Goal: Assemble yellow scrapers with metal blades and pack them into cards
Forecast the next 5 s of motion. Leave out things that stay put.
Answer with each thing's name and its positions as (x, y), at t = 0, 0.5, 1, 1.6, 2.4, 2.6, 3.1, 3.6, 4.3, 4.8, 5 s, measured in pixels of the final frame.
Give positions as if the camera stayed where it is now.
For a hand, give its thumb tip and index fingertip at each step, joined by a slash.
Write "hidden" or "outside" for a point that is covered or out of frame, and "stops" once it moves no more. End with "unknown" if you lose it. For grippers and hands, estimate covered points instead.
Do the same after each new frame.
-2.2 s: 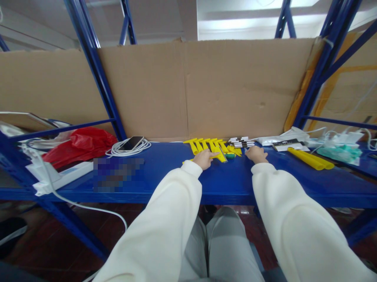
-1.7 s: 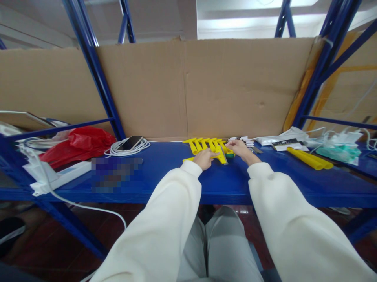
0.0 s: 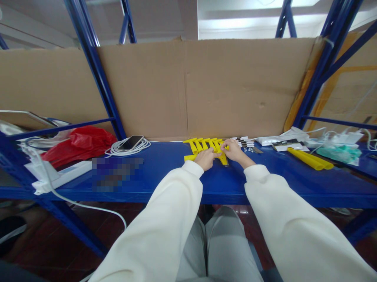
yellow scraper with metal blade: (222, 157) (222, 158) (222, 157) (216, 146) (216, 150) (216, 151) (216, 150) (216, 151) (216, 151) (214, 148) (214, 148)
left hand: (212, 158)/(221, 154) (212, 156)/(221, 154) (212, 156)/(221, 153) (211, 153)/(219, 149) (209, 153)/(213, 144) stops

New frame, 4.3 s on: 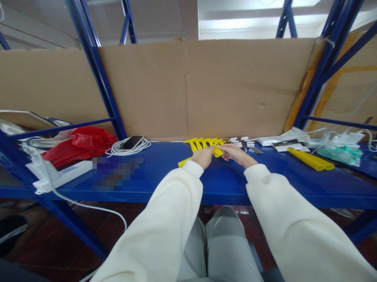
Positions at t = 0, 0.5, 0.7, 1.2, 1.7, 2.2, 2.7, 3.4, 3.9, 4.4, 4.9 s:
yellow scraper with metal blade: (216, 151) (214, 148) (214, 148) (215, 148) (215, 148) (212, 146) (201, 154) (202, 157) stops
right hand: (215, 146)/(220, 150) (256, 151)/(255, 150) (254, 153)/(251, 151) (254, 152)/(252, 152) unknown

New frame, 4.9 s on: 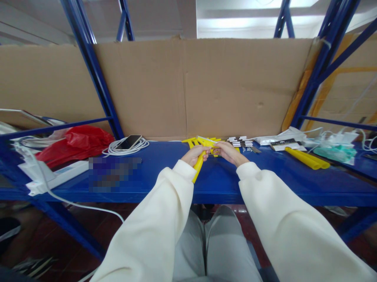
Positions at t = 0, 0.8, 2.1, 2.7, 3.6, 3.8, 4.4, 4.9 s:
green and yellow screwdriver: hidden hidden (223, 153) (229, 140) (227, 139) stops
left hand: (211, 149)/(209, 147) (211, 149)/(211, 147) (205, 151)/(204, 148) stops
right hand: (210, 145)/(213, 145) (209, 146)/(212, 145) (225, 155)/(226, 151) (224, 133)/(231, 139) (226, 130)/(231, 135) (226, 130)/(231, 136) (228, 133)/(230, 134) (227, 127)/(226, 135)

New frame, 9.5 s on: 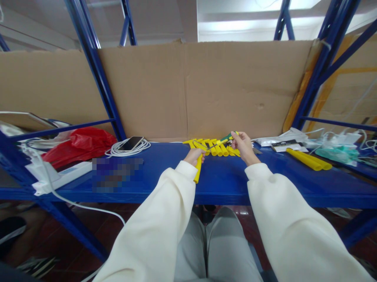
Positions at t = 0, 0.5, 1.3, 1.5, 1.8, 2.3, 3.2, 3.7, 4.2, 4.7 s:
green and yellow screwdriver: (226, 139) (226, 137) (225, 137) (226, 138) (227, 140) (227, 140) (226, 139) (226, 138) (230, 136) (222, 147)
right hand: (229, 130)/(236, 135) (231, 130)/(232, 133) (229, 131)/(232, 135) (228, 130)/(233, 136) (229, 130)/(236, 137) (229, 130)/(230, 134) (228, 129)/(231, 136) (229, 128)/(232, 137) (234, 126)/(237, 134) (222, 140)/(226, 143)

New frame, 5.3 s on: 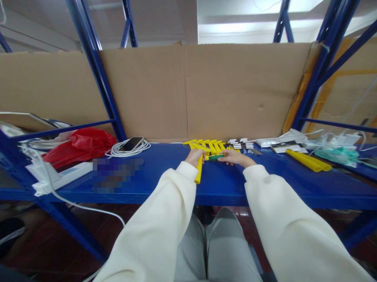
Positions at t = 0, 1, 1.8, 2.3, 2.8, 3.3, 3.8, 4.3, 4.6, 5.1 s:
yellow scraper with metal blade: (200, 161) (206, 148) (213, 151) (214, 151) (214, 151) (215, 151) (214, 147) (214, 146) stops
left hand: (208, 152)/(206, 150) (203, 152)/(208, 142) (206, 157)/(213, 150) (207, 158)/(213, 150) (207, 157)/(214, 149) (208, 157)/(214, 149) (209, 156)/(216, 148) (209, 156)/(217, 148) (209, 155)/(217, 149) (209, 153)/(216, 145)
right hand: (214, 161)/(219, 158) (218, 152)/(218, 153) (249, 153)/(248, 150) (246, 155)/(242, 153) (246, 155)/(247, 151) unknown

